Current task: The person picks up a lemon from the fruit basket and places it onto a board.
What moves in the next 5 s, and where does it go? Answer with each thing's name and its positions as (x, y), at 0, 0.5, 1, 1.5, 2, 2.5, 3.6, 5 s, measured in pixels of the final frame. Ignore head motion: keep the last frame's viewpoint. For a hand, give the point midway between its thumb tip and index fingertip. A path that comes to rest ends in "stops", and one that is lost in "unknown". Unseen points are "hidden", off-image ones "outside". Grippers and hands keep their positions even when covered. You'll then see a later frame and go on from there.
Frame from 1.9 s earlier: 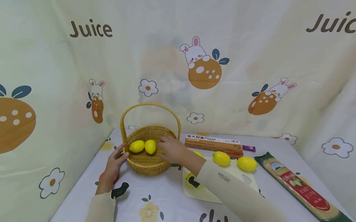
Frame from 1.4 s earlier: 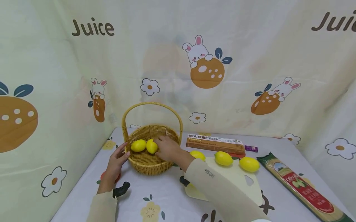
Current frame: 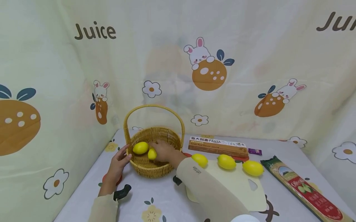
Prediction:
yellow lemon: (152, 154) (156, 152) (161, 151) (166, 153) (176, 156) (187, 163) (221, 181) (228, 187)
right hand: (158, 150) (161, 150) (165, 150) (171, 153) (180, 155) (190, 162) (221, 179) (227, 185)

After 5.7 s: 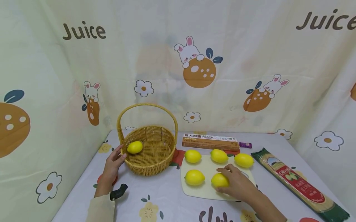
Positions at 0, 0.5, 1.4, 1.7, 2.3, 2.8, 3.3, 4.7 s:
yellow lemon: (135, 147) (135, 147) (135, 147) (135, 147) (135, 147) (135, 147) (133, 148) (144, 152)
right hand: (220, 178) (220, 175) (183, 159) (168, 157) (149, 150) (142, 148) (140, 150) (149, 148)

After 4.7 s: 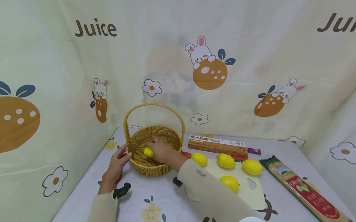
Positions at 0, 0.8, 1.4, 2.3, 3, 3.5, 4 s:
yellow lemon: (149, 152) (167, 152) (190, 155) (234, 166) (250, 179) (254, 187) (256, 190)
right hand: (155, 149) (173, 151) (194, 155) (235, 165) (250, 179) (254, 186) (257, 190)

